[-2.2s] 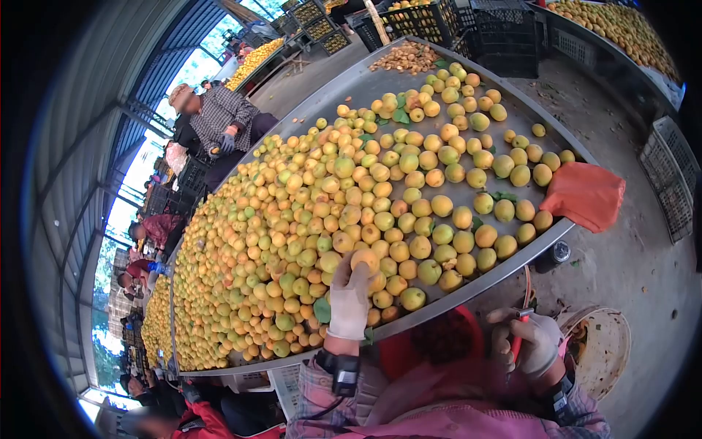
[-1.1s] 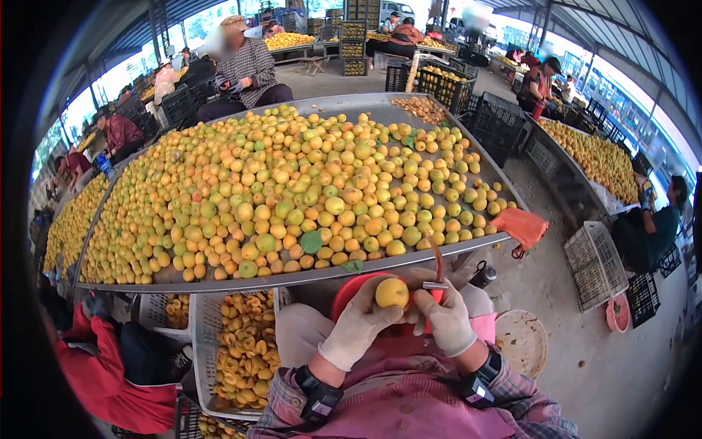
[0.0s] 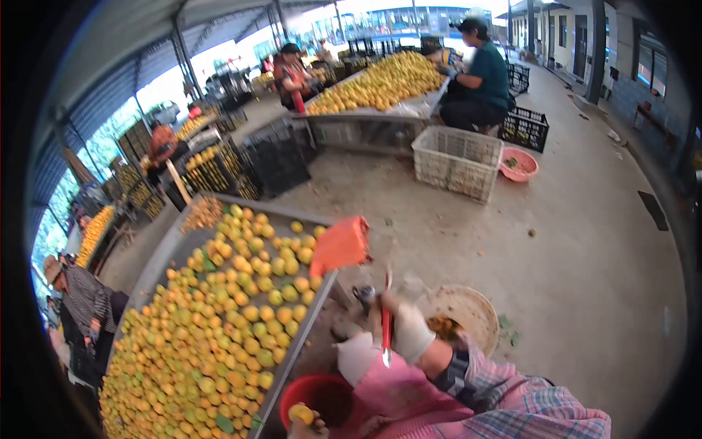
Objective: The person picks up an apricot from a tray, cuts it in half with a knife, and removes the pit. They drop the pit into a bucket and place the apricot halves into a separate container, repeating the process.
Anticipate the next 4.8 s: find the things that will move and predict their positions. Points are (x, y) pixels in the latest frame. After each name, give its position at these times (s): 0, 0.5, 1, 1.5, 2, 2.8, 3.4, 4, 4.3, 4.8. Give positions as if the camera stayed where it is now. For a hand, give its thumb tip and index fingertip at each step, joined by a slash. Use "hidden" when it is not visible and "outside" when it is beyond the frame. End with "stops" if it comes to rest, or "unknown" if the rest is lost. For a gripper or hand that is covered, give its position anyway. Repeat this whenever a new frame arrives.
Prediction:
red-handled pitting knife: (386, 316) (321, 400) (292, 428) (271, 433) outside (274, 437) (267, 433) (280, 432) stops
yellow-orange apricot: (302, 415) (296, 430) outside outside outside outside (244, 438) (255, 436) stops
left hand: (294, 417)/(304, 407) (292, 431)/(301, 423) outside outside outside outside/(257, 429) outside/(248, 428) outside/(250, 422) stops
right hand: (383, 296)/(373, 311) (301, 389)/(302, 396) (279, 427)/(283, 432) (262, 430)/(266, 435) outside/(247, 435) outside/(252, 423) outside/(243, 415) outside/(254, 413) stops

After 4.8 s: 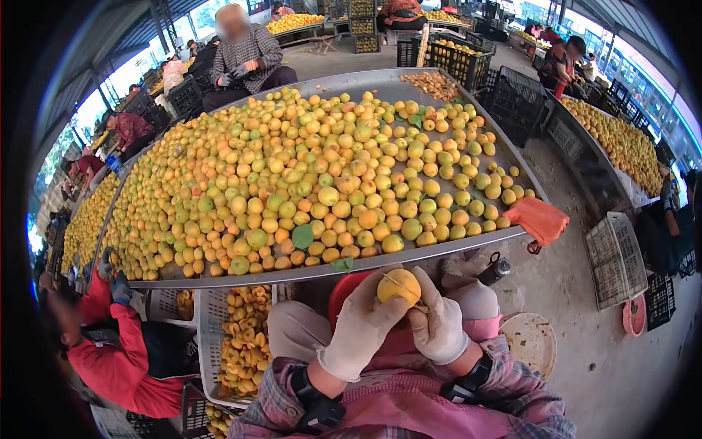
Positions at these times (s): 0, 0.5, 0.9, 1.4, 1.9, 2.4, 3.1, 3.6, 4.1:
red-handled pitting knife: (418, 304) (401, 300) (396, 305) (389, 341) (386, 331) (388, 347) (373, 341) (355, 342) (386, 342)
yellow-orange apricot: (398, 289) (390, 291) (396, 312) (383, 339) (377, 326) (379, 343) (359, 336) (268, 335) (233, 351)
left hand: (414, 306)/(398, 274) (414, 309)/(387, 271) (418, 325)/(389, 297) (398, 352)/(383, 318) (389, 338)/(373, 314) (380, 360)/(375, 346) (358, 342)/(364, 334) (263, 341)/(267, 339) (236, 349)/(232, 342)
right hand: (407, 311)/(419, 271) (399, 318)/(410, 273) (399, 336)/(387, 287) (385, 361)/(370, 324) (377, 349)/(366, 308) (380, 360)/(367, 327) (362, 358)/(352, 314) (335, 339)/(329, 308) (384, 321)/(372, 340)

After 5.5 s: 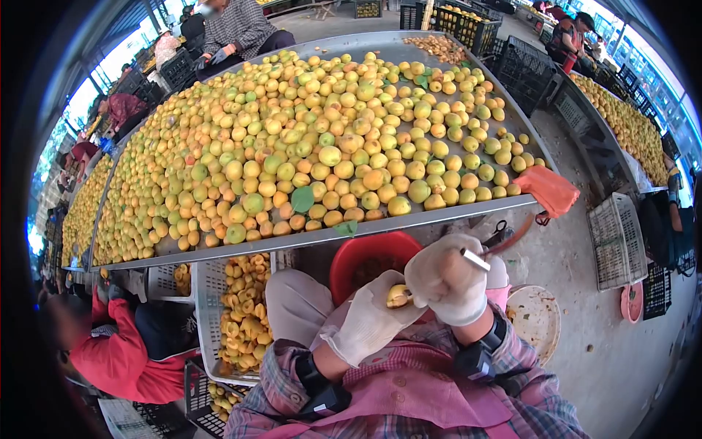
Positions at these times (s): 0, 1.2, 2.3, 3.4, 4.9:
red-handled pitting knife: (478, 259) (441, 265) (385, 340) (416, 261) (491, 228)
yellow-orange apricot: (398, 295) (396, 322) hidden hidden hidden
left hand: (425, 306)/(410, 286) (395, 319)/(406, 300) (400, 331)/(407, 310) (253, 281)/(249, 286) (383, 184)/(368, 170)
right hand: (420, 285)/(434, 285) (410, 277)/(405, 279) (368, 354)/(367, 346) (402, 252)/(387, 256) (500, 208)/(475, 215)

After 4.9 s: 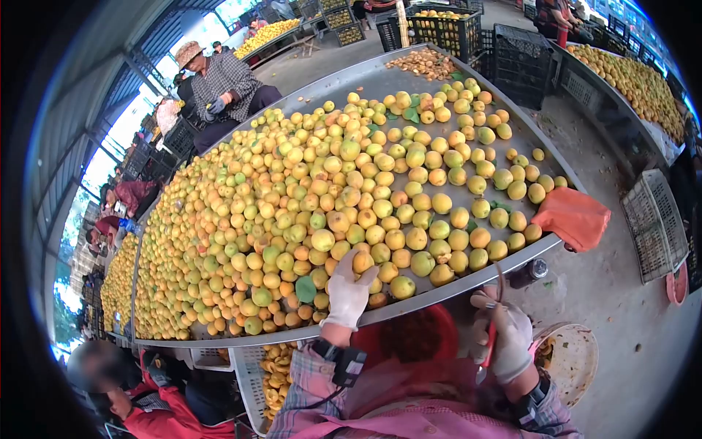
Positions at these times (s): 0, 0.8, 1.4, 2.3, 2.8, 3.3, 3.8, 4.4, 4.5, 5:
red-handled pitting knife: (493, 324) (413, 367) (452, 375) (569, 376) (535, 373) (397, 395) (402, 397) (403, 403) stops
green-yellow apricot: (362, 262) (370, 367) (408, 384) (438, 386) (394, 383) (368, 385) (367, 387) (369, 399) stops
left hand: (376, 271)/(360, 256) (365, 380)/(374, 350) (398, 390)/(411, 361) (429, 401)/(445, 368) (385, 393)/(403, 364) (358, 396)/(378, 364) (351, 397)/(377, 366) (361, 418)/(379, 376) (367, 420)/(380, 375) (380, 418)/(380, 379)
right hand: (501, 303)/(476, 303) (387, 373)/(390, 344) (422, 387)/(431, 369) (561, 378)/(567, 373) (524, 372)/(527, 347) (389, 410)/(395, 367) (390, 410)/(394, 366) (394, 411)/(393, 374) (396, 411)/(394, 376) (402, 414)/(391, 405)

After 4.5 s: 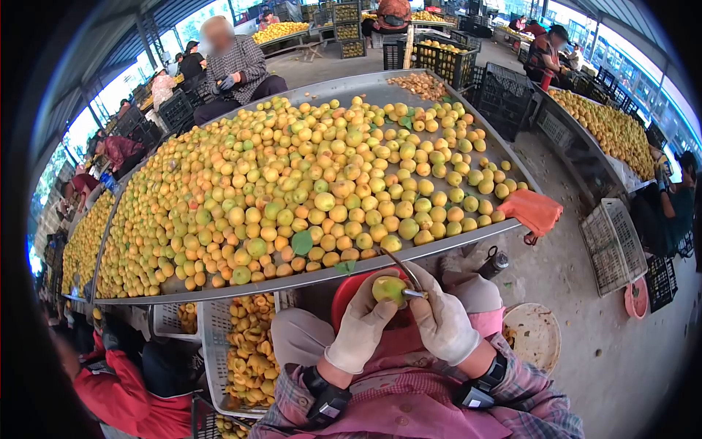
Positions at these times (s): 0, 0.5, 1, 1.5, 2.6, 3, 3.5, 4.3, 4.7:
red-handled pitting knife: (419, 291) (419, 291) (432, 286) (418, 281) (428, 290) (425, 290) (435, 283) (483, 291) (405, 292)
green-yellow apricot: (389, 291) (391, 293) (372, 288) (383, 292) (390, 292) (386, 286) (403, 294) (395, 286) (383, 278)
left hand: (391, 304)/(395, 274) (401, 307)/(394, 278) (373, 295)/(378, 275) (393, 305)/(387, 278) (389, 300)/(392, 279) (384, 292)/(387, 276) (407, 305)/(403, 281) (379, 285)/(404, 276) (377, 285)/(387, 264)
right hand: (413, 301)/(412, 263) (422, 294)/(405, 302) (442, 278)/(407, 280) (395, 295)/(399, 281) (420, 299)/(414, 282) (408, 300)/(412, 273) (425, 300)/(422, 274) (482, 301)/(480, 273) (404, 305)/(404, 266)

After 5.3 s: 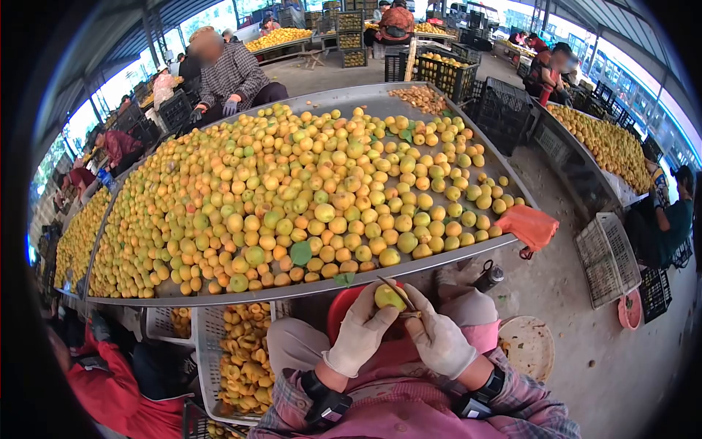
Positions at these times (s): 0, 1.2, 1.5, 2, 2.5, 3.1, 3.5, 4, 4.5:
red-handled pitting knife: (411, 311) (416, 308) (418, 309) (420, 310) (410, 309) (408, 315) (419, 327) (397, 334) (397, 333)
green-yellow apricot: (391, 297) (399, 294) (402, 296) (404, 297) (392, 297) (400, 313) (404, 318) (382, 328) (264, 359)
left hand: (393, 306)/(391, 285) (398, 299)/(404, 285) (410, 304)/(402, 284) (411, 308)/(401, 286) (407, 304)/(391, 286) (415, 319)/(398, 307) (409, 333)/(398, 313) (382, 334)/(386, 326) (265, 363)/(257, 361)
right hand: (408, 323)/(413, 285) (410, 318)/(417, 278) (409, 320)/(412, 283) (408, 320)/(415, 281) (400, 321)/(409, 284) (397, 334)/(394, 294) (398, 342)/(395, 306) (384, 349)/(373, 306) (383, 324)/(375, 306)

